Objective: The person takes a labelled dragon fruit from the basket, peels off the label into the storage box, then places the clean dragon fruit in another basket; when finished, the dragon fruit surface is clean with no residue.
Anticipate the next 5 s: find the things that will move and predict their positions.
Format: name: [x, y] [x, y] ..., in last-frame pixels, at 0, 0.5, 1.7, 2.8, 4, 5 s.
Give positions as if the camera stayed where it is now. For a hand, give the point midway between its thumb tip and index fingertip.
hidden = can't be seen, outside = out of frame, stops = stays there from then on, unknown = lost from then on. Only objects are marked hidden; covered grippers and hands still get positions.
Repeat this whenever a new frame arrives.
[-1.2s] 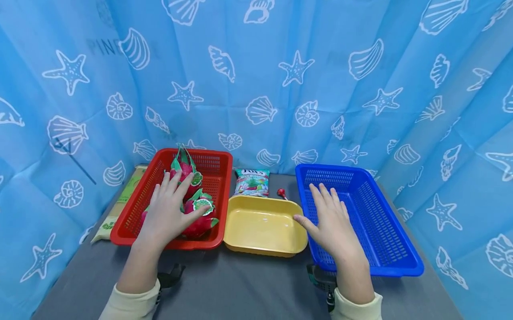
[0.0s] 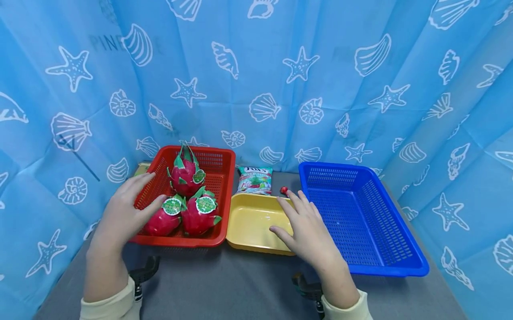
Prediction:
pink dragon fruit: [200, 215] [200, 215] [200, 215] [200, 215] [195, 219] [187, 213]
round green and white label: [206, 204] [206, 204] [206, 204] [206, 204] [196, 207] [188, 198]
left hand: [164, 188] [146, 188] [142, 199] stops
right hand: [279, 213] [272, 218] [246, 214] [215, 199] [209, 203] [202, 195]

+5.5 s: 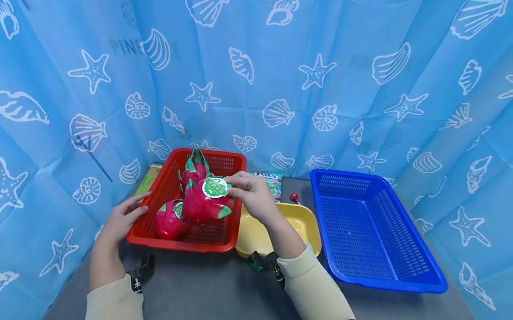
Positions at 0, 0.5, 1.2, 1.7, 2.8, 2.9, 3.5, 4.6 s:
pink dragon fruit: [205, 201] [247, 211] [287, 273] [276, 296] [268, 294] [268, 293] [270, 296] [272, 298]
round green and white label: [215, 188] [261, 196] [304, 263] [290, 287] [276, 283] [276, 283] [277, 286] [279, 292]
left hand: [155, 199] [155, 200] [154, 199] [155, 200] [195, 215] [205, 224] [271, 288] [272, 291]
right hand: [229, 186] [273, 196] [316, 266] [304, 289] [288, 286] [288, 287] [289, 289] [282, 273]

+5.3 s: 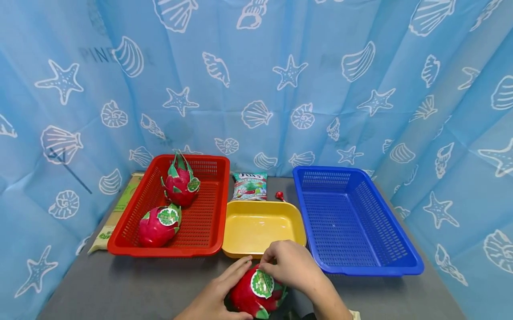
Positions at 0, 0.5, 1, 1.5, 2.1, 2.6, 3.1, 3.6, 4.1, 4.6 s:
round green and white label: [262, 284] [262, 281] [261, 282] [260, 282] [249, 253] [236, 219] [235, 206] [235, 224] [234, 238] [235, 239]
right hand: [266, 269] [265, 266] [263, 272] [263, 272] [259, 245] [247, 211] [244, 198] [242, 218] [244, 230] [246, 221]

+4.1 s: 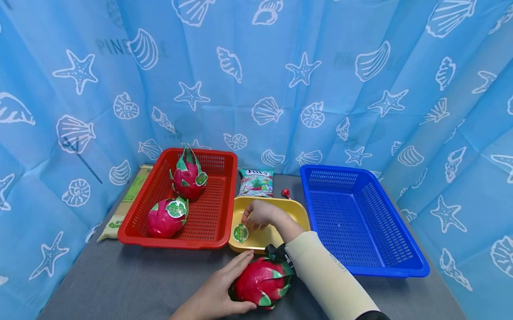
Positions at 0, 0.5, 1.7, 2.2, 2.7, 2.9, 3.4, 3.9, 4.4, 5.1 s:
pink dragon fruit: [262, 282] [262, 283] [262, 282] [261, 281] [264, 285] [270, 283] [305, 230] [346, 218] [357, 235] [353, 248]
left hand: [262, 276] [262, 277] [262, 279] [264, 280] [264, 283] [267, 278] [303, 228] [347, 216] [361, 232] [351, 247]
right hand: [250, 226] [253, 218] [360, 207] [407, 222] [421, 236] [422, 236] [423, 238] stops

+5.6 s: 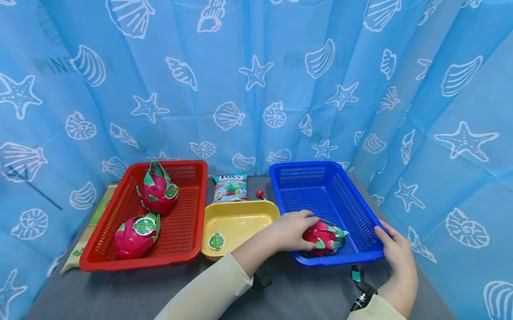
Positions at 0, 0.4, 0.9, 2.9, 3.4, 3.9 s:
left hand: [324, 234] [317, 230] [270, 233] [90, 248] stops

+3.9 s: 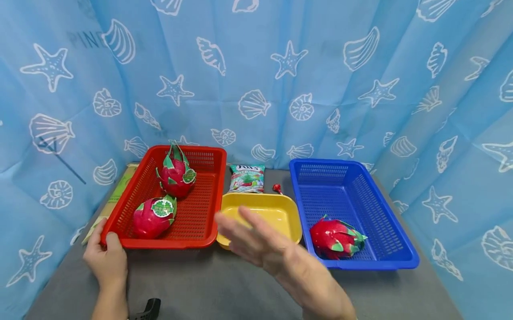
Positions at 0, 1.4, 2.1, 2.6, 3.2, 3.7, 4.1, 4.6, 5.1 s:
pink dragon fruit: [153, 218] [153, 218] [153, 218] [151, 218] [154, 202] [182, 194] [229, 206] [253, 252] [256, 277]
right hand: [261, 223] [179, 207] [179, 228] [173, 221] [170, 206] [203, 208] [247, 226] [268, 274] [266, 297]

